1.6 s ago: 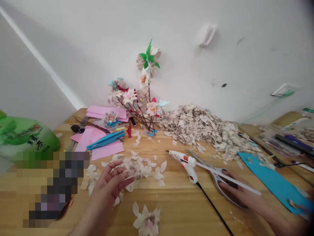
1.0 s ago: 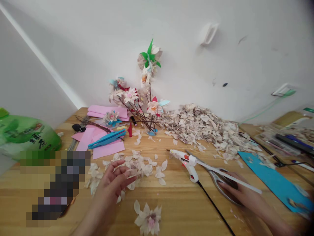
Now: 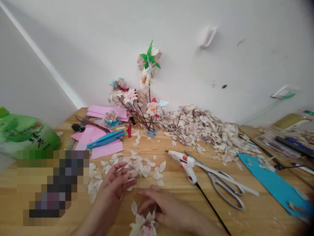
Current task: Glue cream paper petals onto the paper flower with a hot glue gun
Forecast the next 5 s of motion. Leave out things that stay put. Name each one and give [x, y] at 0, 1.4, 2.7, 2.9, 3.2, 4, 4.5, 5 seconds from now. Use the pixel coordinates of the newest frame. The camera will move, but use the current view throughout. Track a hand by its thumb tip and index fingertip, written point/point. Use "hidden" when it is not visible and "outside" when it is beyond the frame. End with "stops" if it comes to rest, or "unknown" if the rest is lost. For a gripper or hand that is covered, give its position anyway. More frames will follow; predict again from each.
cream paper flower with pink center: [144, 226] [160, 188] [161, 188] [162, 186] [162, 184] [157, 184] stops
cream paper petal: [133, 174] [137, 180] [135, 177] [136, 178] [141, 182] [146, 183] stops
left hand: [130, 172]/[125, 163] [135, 177]/[129, 167] [132, 172]/[127, 165] [133, 174]/[128, 167] [140, 178]/[133, 169] [146, 185]/[138, 176] [146, 184]/[139, 176] [142, 182]/[138, 175]
right hand: [160, 219]/[133, 196] [156, 191]/[163, 172] [155, 189]/[162, 167] [155, 188]/[163, 166] [156, 187]/[164, 166] [155, 187]/[160, 171] stops

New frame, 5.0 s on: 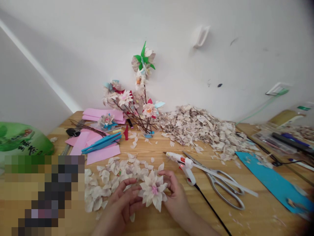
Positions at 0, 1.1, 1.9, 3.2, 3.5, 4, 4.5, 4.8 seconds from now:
cream paper flower with pink center: [154, 190] [154, 191] [154, 193] [153, 198] [154, 200] [154, 202] [155, 206] [153, 207]
left hand: [139, 187]/[135, 180] [140, 192]/[139, 182] [140, 190]/[141, 184] [140, 193]/[144, 185] [140, 194]/[144, 184] [140, 192]/[144, 186] [142, 196]/[147, 188] [140, 194]/[147, 189]
right hand: [154, 190]/[158, 175] [158, 192]/[156, 178] [156, 192]/[153, 176] [153, 194]/[158, 165] [154, 196]/[158, 165] [156, 196]/[163, 166] [155, 202]/[156, 171] [156, 203]/[156, 174]

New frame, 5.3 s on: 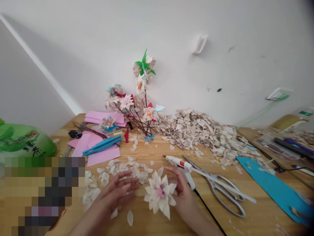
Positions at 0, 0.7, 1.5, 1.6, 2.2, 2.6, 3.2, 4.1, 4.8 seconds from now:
cream paper flower with pink center: [160, 193] [164, 188] [167, 178] [169, 178] [155, 194] [145, 212] stops
left hand: [128, 183]/[132, 174] [129, 182]/[129, 175] [140, 201]/[139, 212] [132, 188]/[130, 197] [92, 158]/[94, 160] [98, 159]/[105, 161] [116, 170]/[108, 154] [122, 184]/[130, 166] [114, 176]/[111, 159]
right hand: [160, 191]/[165, 170] [160, 186]/[164, 170] [164, 183]/[171, 169] [165, 182]/[171, 169] [155, 198]/[157, 196] [151, 211]/[147, 212] [169, 196]/[162, 193] [162, 175]/[154, 168] [138, 161]/[130, 155]

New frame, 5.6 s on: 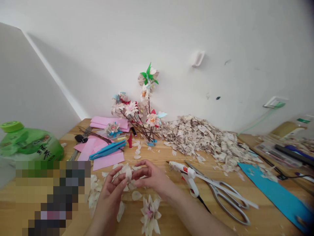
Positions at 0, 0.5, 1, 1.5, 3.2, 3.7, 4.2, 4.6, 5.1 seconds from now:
white hot glue gun: [185, 172] [185, 172] [185, 172] [185, 171] [179, 197] stops
cream paper petal: [129, 174] [135, 181] [135, 183] [137, 182] [144, 188] stops
left hand: [126, 176]/[121, 167] [133, 180]/[127, 170] [133, 181]/[126, 171] [136, 181]/[126, 172] [143, 185]/[133, 175] stops
right hand: [134, 184]/[137, 166] [135, 176]/[141, 166] [206, 220]/[201, 214] [178, 174]/[177, 171] [169, 206]/[166, 201] unknown

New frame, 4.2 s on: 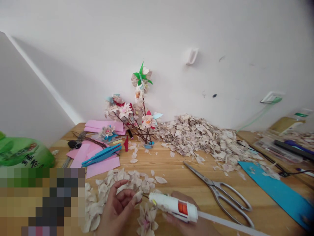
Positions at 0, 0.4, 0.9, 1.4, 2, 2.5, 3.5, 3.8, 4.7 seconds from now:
cream paper flower with pink center: [147, 220] [147, 220] [147, 220] [147, 220] [147, 220] [147, 220] [164, 207] [163, 214] [164, 206]
white hot glue gun: [175, 206] [175, 207] [176, 206] [175, 207] [183, 185] [186, 181] [191, 176] stops
cream paper petal: [138, 196] [138, 196] [140, 197] [138, 196] [139, 196] [135, 195] [129, 192] [129, 192] [131, 195]
left hand: [136, 194]/[128, 182] [136, 195]/[127, 182] [137, 195]/[128, 183] [136, 195]/[127, 185] [135, 195]/[127, 182] [130, 193]/[124, 180] [125, 191]/[118, 179] [125, 189]/[119, 180] [129, 191]/[122, 181]
right hand: [165, 215]/[171, 217] [166, 214]/[170, 215] [166, 214]/[171, 216] [167, 214]/[165, 214] [176, 190]/[174, 185] unknown

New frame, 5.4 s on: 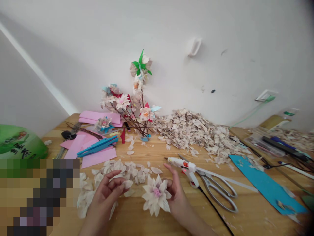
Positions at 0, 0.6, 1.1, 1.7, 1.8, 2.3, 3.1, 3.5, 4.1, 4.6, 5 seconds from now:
cream paper flower with pink center: [156, 195] [161, 189] [159, 179] [161, 179] [161, 178] [159, 178] [160, 179] [156, 176] stops
cream paper petal: [128, 184] [128, 184] [131, 185] [132, 186] [132, 186] [133, 186] [138, 191] [146, 183] stops
left hand: [126, 182]/[119, 172] [126, 180]/[119, 171] [128, 182]/[121, 173] [129, 184]/[123, 175] [129, 183]/[123, 175] [130, 185]/[124, 175] [136, 189]/[129, 179] [141, 184]/[137, 177] [143, 183]/[139, 177] stops
right hand: [153, 200]/[164, 166] [155, 198]/[166, 161] [159, 182]/[164, 164] [157, 183]/[166, 161] [158, 183]/[165, 161] [157, 181]/[166, 160] [154, 184]/[166, 162] [153, 179]/[163, 165] [153, 183]/[164, 166] stops

